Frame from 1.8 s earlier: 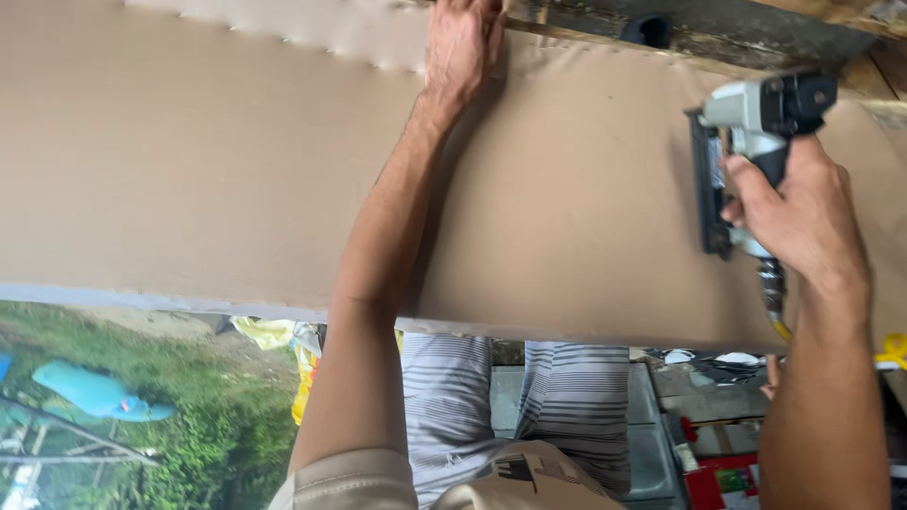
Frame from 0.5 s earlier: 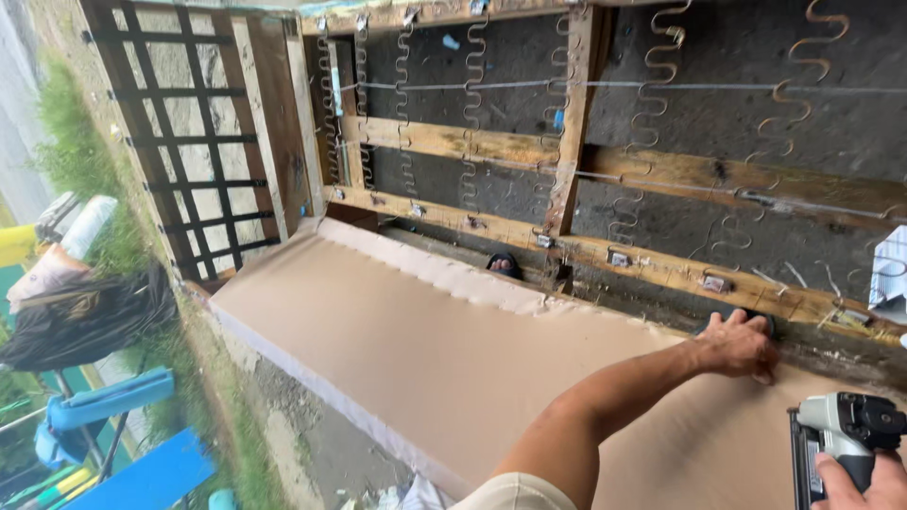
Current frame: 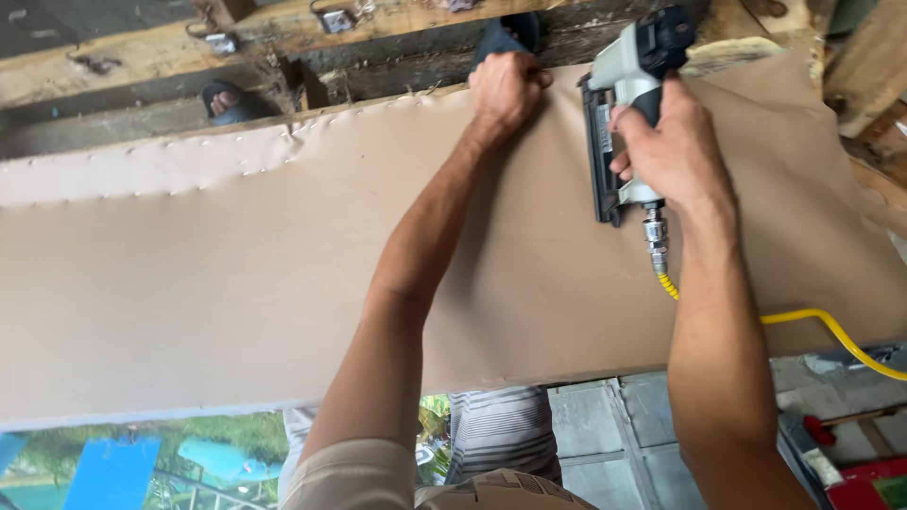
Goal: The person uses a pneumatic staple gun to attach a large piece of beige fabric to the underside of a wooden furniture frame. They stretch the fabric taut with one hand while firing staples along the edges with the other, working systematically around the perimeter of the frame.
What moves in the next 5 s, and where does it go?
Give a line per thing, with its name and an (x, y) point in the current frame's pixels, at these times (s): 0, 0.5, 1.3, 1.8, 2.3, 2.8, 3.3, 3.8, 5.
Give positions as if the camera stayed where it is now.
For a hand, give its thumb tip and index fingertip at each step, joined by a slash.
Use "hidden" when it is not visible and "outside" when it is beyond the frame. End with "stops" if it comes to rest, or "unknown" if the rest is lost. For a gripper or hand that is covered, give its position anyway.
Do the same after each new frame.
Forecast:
pneumatic staple gun: (633, 106) (600, 82) (594, 85) (596, 81) (574, 77) (568, 76) (555, 73) (527, 70) (506, 72)
large beige fabric piece: (368, 255) (360, 254) (368, 253) (367, 253) (385, 252) (370, 243) (381, 243) (371, 237) (356, 230)
left hand: (544, 76)/(541, 74) (546, 82)/(537, 83) (551, 86)/(540, 78) (531, 95)/(522, 86) (537, 76)/(531, 68) (516, 91)/(505, 91) (520, 81)/(506, 77) (493, 66)/(479, 68) (477, 70)/(465, 66)
right hand: (616, 107)/(625, 90) (590, 75)/(603, 72) (583, 80)/(595, 73) (587, 81)/(595, 72) (566, 75)/(576, 68) (558, 72)/(567, 65) (546, 75)/(554, 67) (518, 69)/(532, 63) (498, 72)/(507, 67)

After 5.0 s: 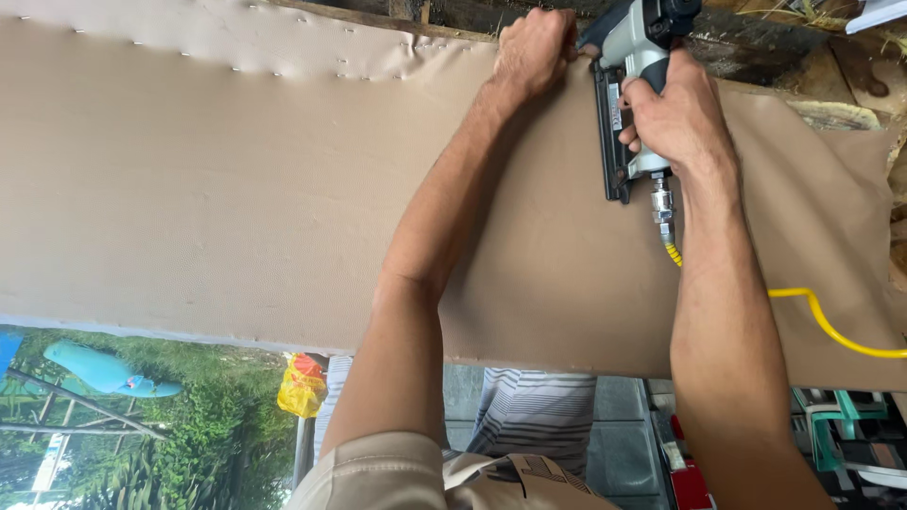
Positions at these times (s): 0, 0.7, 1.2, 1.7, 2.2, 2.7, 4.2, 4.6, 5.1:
pneumatic staple gun: (638, 82) (647, 77) (891, 211) (852, 241) (847, 129) (835, 116) (810, 105) (824, 101) (812, 94)
large beige fabric piece: (390, 198) (423, 206) (409, 203) (394, 205) (384, 192) (348, 191) (374, 199) (380, 202) (378, 205)
left hand: (576, 52)/(563, 41) (509, 32)/(505, 24) (612, 76)/(608, 63) (741, 107)/(702, 87) (740, 66)/(748, 52) (761, 69)/(757, 54) (732, 68)/(735, 45) (731, 62)/(741, 41) (722, 57)/(729, 43)
right hand: (631, 81)/(637, 73) (642, 79)/(648, 71) (874, 208)/(892, 194) (827, 269)/(857, 258) (840, 139)/(856, 112) (833, 114)/(853, 82) (813, 101)/(825, 88) (822, 95)/(830, 84) (814, 92)/(823, 85)

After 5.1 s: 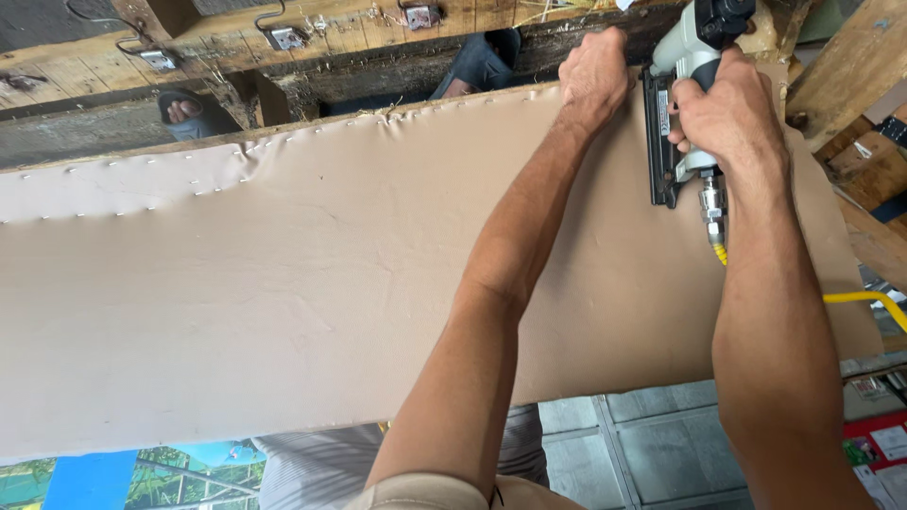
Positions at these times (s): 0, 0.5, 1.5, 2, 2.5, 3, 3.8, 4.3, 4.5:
pneumatic staple gun: (686, 85) (693, 80) (681, 85) (659, 76) (641, 76) (629, 85) (783, 96) (882, 107) (872, 100)
large beige fabric piece: (337, 276) (338, 266) (329, 268) (338, 263) (338, 264) (336, 259) (330, 257) (334, 269) (335, 275)
left hand: (615, 66)/(618, 52) (588, 95)/(580, 64) (595, 77)/(587, 58) (596, 69)/(586, 49) (579, 73)/(573, 56) (550, 67)/(539, 68) (524, 95)/(521, 79) (701, 50)/(727, 10) (697, 43)/(714, 19)
right hand: (684, 84)/(696, 73) (689, 79)/(702, 61) (675, 81)/(683, 69) (651, 77)/(658, 54) (636, 74)/(649, 59) (622, 88)/(630, 77) (760, 96)/(765, 81) (873, 100)/(894, 82) (864, 99)/(888, 83)

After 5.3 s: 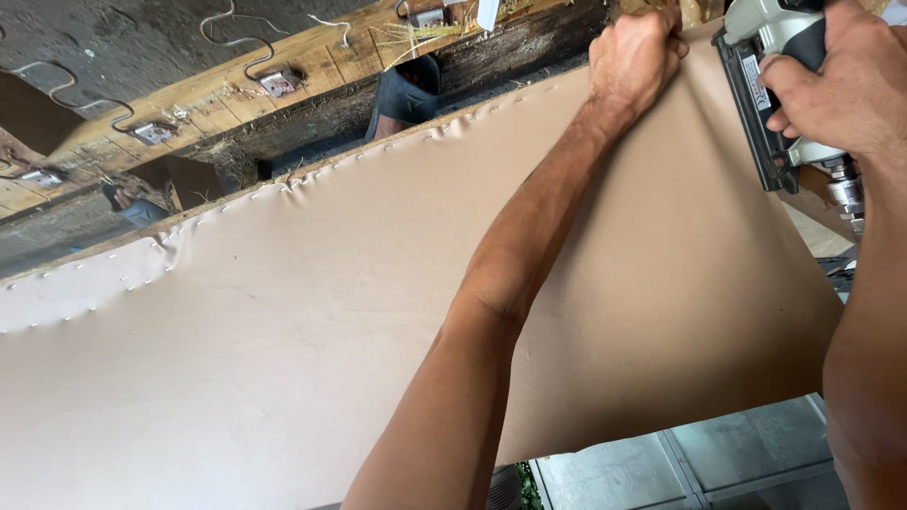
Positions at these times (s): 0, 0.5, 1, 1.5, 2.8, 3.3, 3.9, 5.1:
pneumatic staple gun: (775, 68) (763, 73) (759, 75) (751, 63) (721, 76) (698, 79) (696, 95) (694, 102)
large beige fabric piece: (291, 347) (291, 342) (290, 340) (292, 337) (289, 323) (294, 320) (308, 328) (327, 314)
left hand: (682, 43)/(675, 32) (686, 39)/(667, 20) (688, 35)/(665, 29) (689, 26)/(670, 19) (634, 59)/(627, 42) (621, 66)/(619, 49) (602, 84)/(600, 74) (528, 145)/(516, 130)
right hand: (773, 59)/(786, 46) (766, 63)/(784, 41) (757, 64)/(772, 46) (757, 54)/(763, 45) (723, 73)/(740, 68) (704, 70)/(712, 59) (695, 92)/(715, 70) (695, 102)/(703, 87)

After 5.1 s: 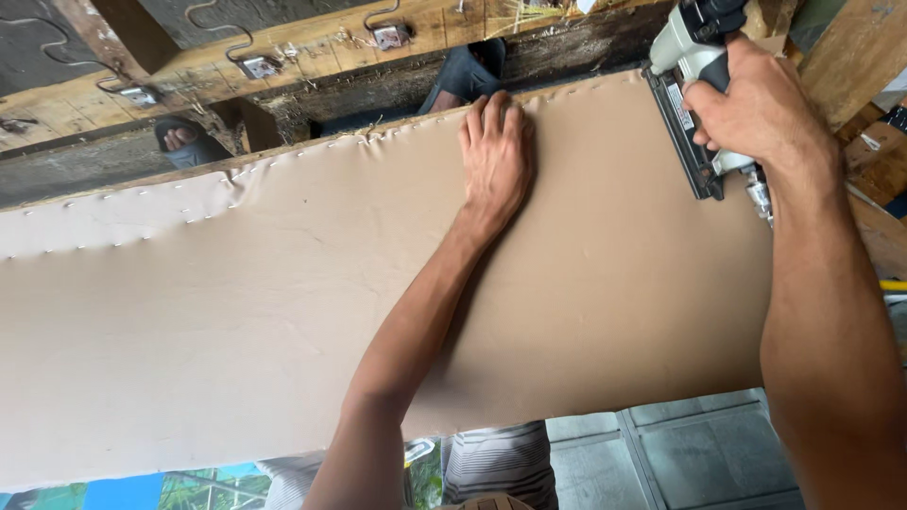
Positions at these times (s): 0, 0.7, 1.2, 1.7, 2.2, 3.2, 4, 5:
pneumatic staple gun: (694, 88) (602, 185) (566, 228) (547, 178) (512, 153) (524, 81) (599, 110) (597, 132)
large beige fabric piece: (326, 295) (255, 162) stops
left hand: (528, 128)/(516, 114) (480, 359)/(459, 293) (423, 329)/(410, 271) (415, 307)/(399, 253) (417, 309)/(392, 261) (422, 275)/(391, 220) (434, 261)/(418, 196) (437, 263)/(424, 198)
right hand: (696, 88)/(704, 72) (616, 235)/(605, 164) (569, 238)/(549, 212) (539, 203)/(527, 177) (508, 177)/(490, 151) (501, 123)/(497, 86) (579, 146)/(590, 101) (575, 155)/(596, 122)

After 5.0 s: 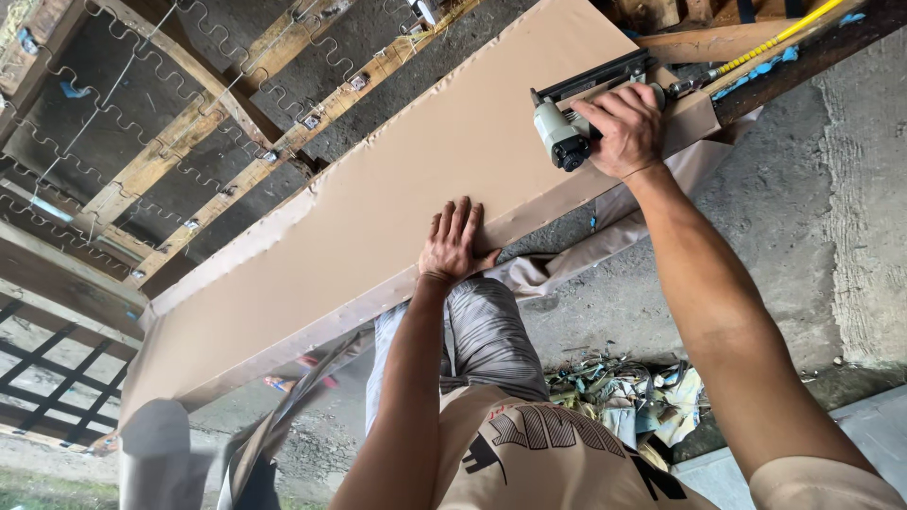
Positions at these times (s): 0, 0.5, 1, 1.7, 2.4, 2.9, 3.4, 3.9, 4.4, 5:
pneumatic staple gun: (584, 113) (582, 91) (572, 85) (559, 77) (560, 73) (567, 74) (565, 83) (568, 80) (573, 81) (564, 88)
left hand: (500, 253)/(477, 203) (501, 245)/(472, 196) (497, 243)/(466, 195) stops
right hand: (575, 136)/(579, 107) (577, 115)/(571, 93) (583, 104)/(580, 87) (573, 99)/(571, 78) (568, 95)/(570, 74) (576, 98)/(574, 78) (571, 105)/(572, 84) (578, 101)/(577, 83) (583, 99)/(577, 84) (565, 107)/(562, 85)

